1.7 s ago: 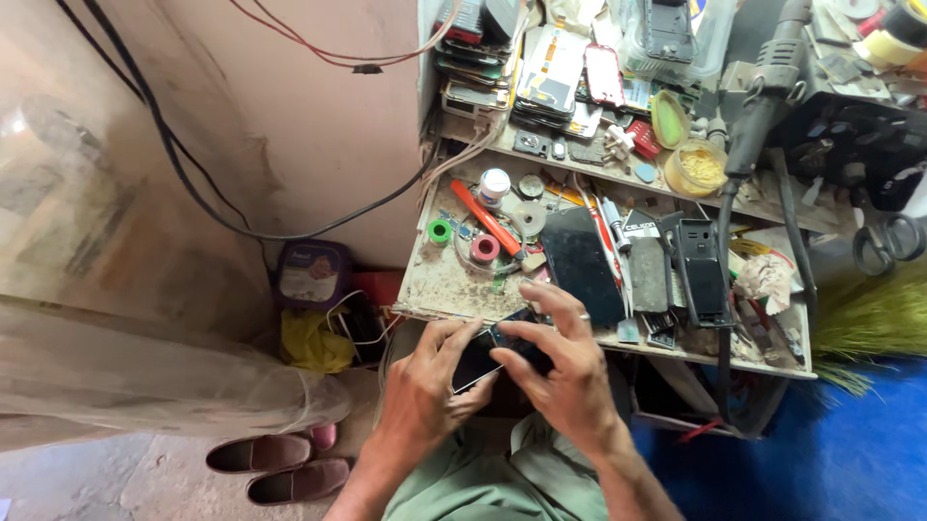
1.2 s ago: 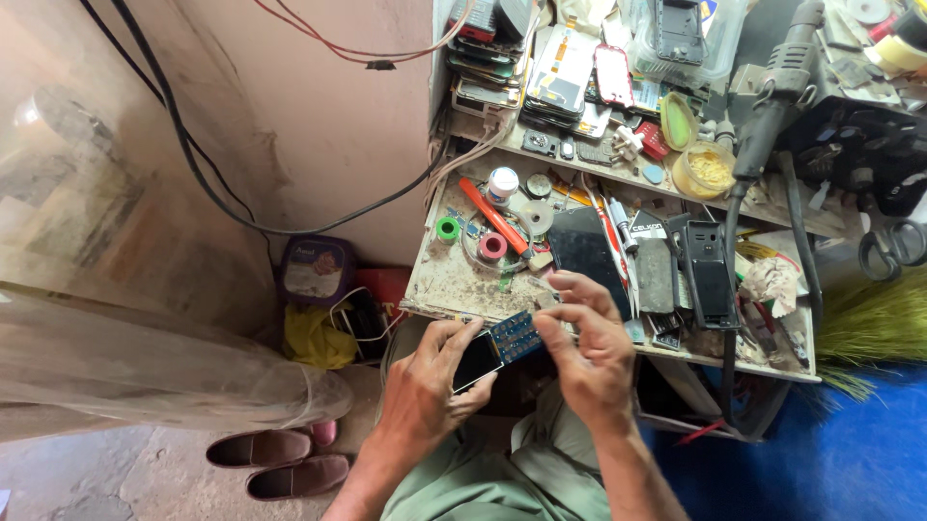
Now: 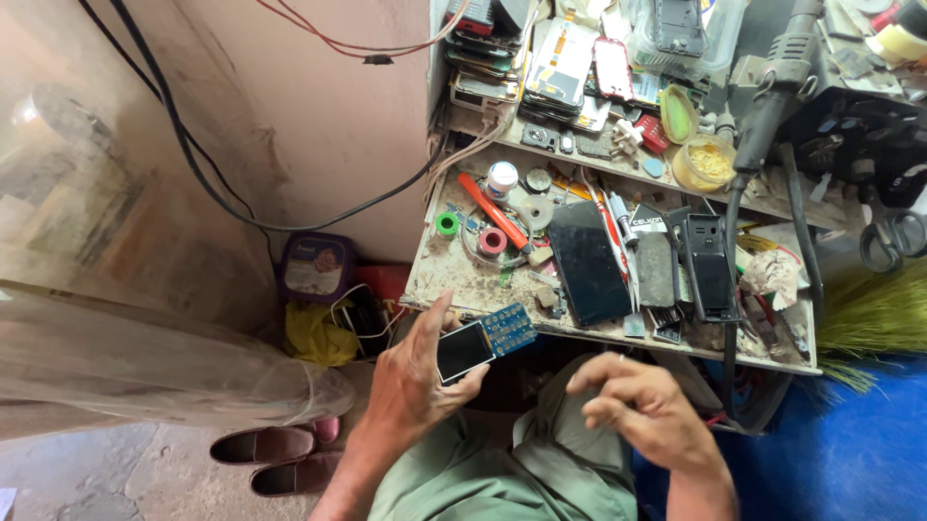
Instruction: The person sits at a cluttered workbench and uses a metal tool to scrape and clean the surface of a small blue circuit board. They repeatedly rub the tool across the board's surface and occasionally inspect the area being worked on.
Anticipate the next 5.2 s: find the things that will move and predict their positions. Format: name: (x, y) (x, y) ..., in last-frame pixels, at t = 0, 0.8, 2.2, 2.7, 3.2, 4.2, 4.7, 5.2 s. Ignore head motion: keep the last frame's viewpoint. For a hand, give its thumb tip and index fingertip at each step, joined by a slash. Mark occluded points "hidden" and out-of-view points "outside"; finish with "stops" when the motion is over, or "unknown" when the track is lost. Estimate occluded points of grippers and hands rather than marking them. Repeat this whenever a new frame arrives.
blue circuit board with small screen: (485, 342) (480, 313) stops
metal tweezers: (623, 260) (623, 260) (632, 285) (733, 303) (607, 345) (528, 328) stops
left hand: (482, 369)/(444, 289) (473, 337)/(458, 283) (468, 335)/(455, 282) (474, 338)/(460, 298) stops
right hand: (585, 407)/(581, 413) (655, 302)/(657, 289) (644, 312)/(657, 316) (673, 348)/(677, 308) (550, 333)/(543, 322) (492, 313)/(499, 301) stops

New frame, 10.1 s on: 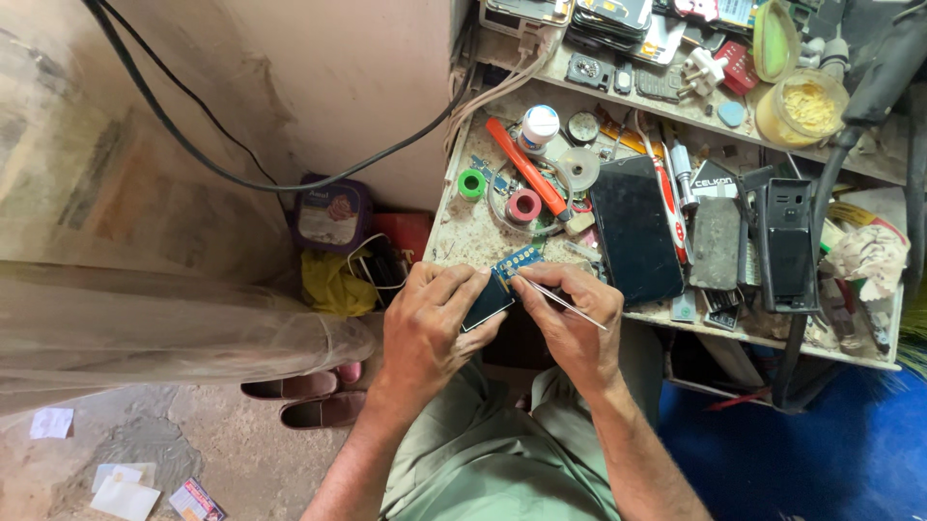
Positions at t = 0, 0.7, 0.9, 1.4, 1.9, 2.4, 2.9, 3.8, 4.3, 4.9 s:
metal tweezers: (561, 301) (559, 299) (559, 298) (560, 300) (572, 319) (566, 315) (567, 314) (568, 310) (588, 303) (594, 292)
right hand: (520, 283)/(526, 270) (519, 283)/(525, 270) (518, 282)/(524, 269) (518, 283)/(524, 271) (528, 300)/(536, 286) (522, 299)/(532, 286) (523, 298)/(533, 284) (525, 297)/(534, 284) (537, 286)/(541, 272) (540, 276)/(544, 266)

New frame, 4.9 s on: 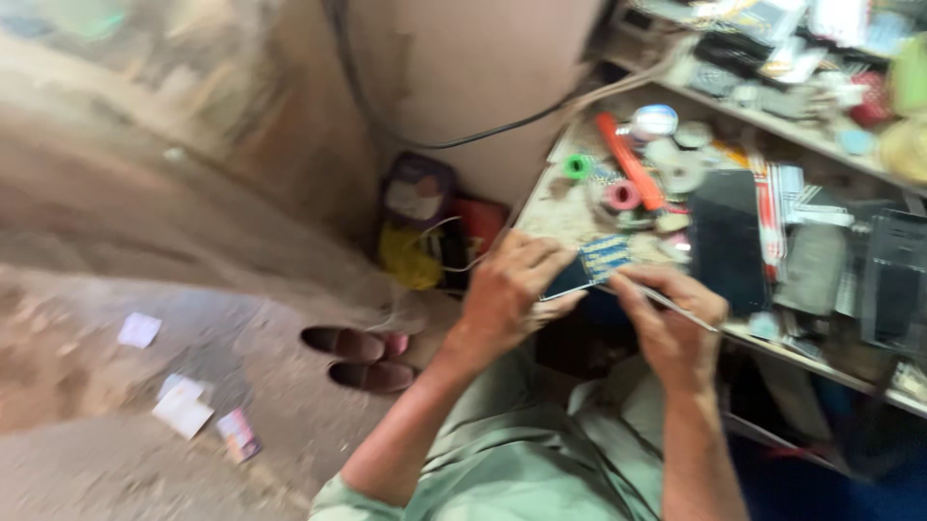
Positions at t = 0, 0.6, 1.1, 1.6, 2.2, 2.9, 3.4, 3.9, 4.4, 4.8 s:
metal tweezers: (671, 304) (646, 308) (651, 311) (655, 315) (661, 322) (679, 328) (643, 326) stops
right hand: (618, 279)/(624, 270) (603, 288)/(612, 276) (608, 290)/(616, 279) (615, 292)/(622, 284) (618, 296)/(626, 285) (650, 303)/(661, 298) (614, 305)/(625, 298) stops

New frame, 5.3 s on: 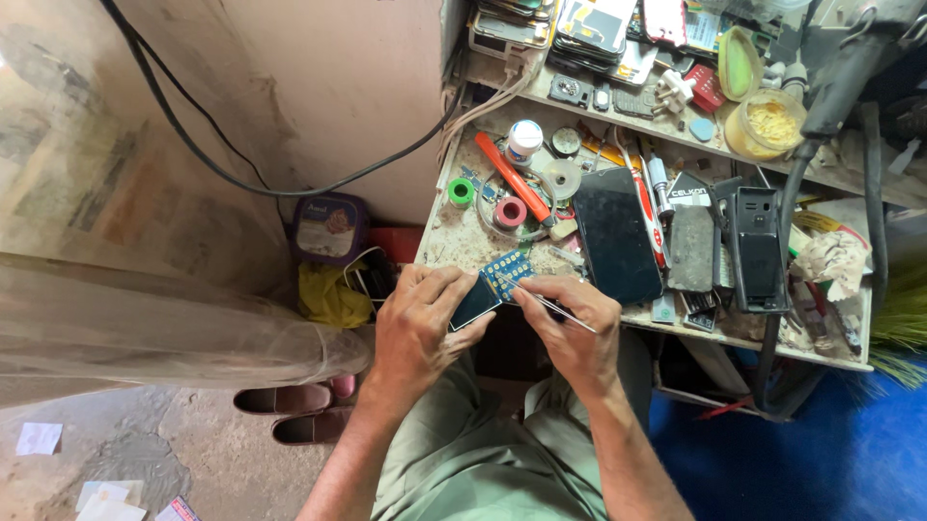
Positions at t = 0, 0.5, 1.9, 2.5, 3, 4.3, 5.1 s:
metal tweezers: (553, 307) (549, 306) (619, 230) hidden hidden hidden hidden
left hand: (485, 318)/(472, 276) (485, 318)/(471, 275) (481, 308)/(465, 264) (351, 372)/(332, 331) (350, 347)/(331, 304) (479, 302)/(472, 250) (482, 306)/(475, 256)
right hand: (522, 294)/(528, 281) (515, 289)/(520, 276) (605, 252)/(625, 218) (338, 337)/(338, 329) (456, 438)/(447, 418) outside (646, 326)/(652, 311)

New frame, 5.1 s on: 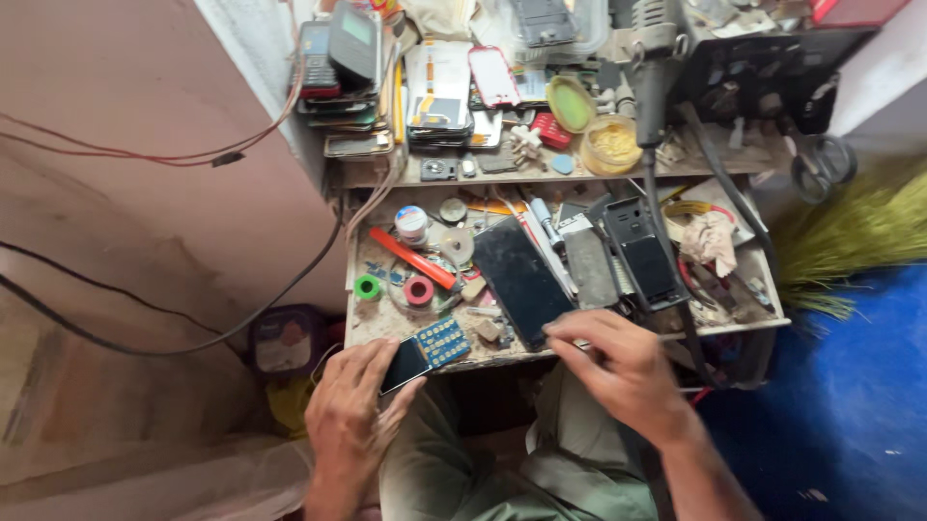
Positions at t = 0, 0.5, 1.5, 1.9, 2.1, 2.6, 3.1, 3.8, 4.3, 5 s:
small beige block: (487, 331) (496, 326) (443, 323) hidden hidden hidden hidden hidden hidden hidden
left hand: (416, 378)/(391, 338) (419, 375)/(390, 332) (418, 377)/(392, 333) (417, 377)/(381, 326) (417, 380)/(373, 325) (417, 378)/(369, 323) (418, 378)/(368, 326) (409, 382)/(368, 329) (412, 381)/(366, 328) (412, 380)/(362, 323)
right hand: (560, 348)/(559, 333) (491, 336)/(496, 313) (451, 332)/(448, 306) (433, 340)/(416, 320) (439, 341)/(416, 321) (432, 344)/(424, 330) (441, 345)/(422, 336) (449, 343)/(426, 333) (456, 336)/(436, 330) (449, 352)/(430, 348)

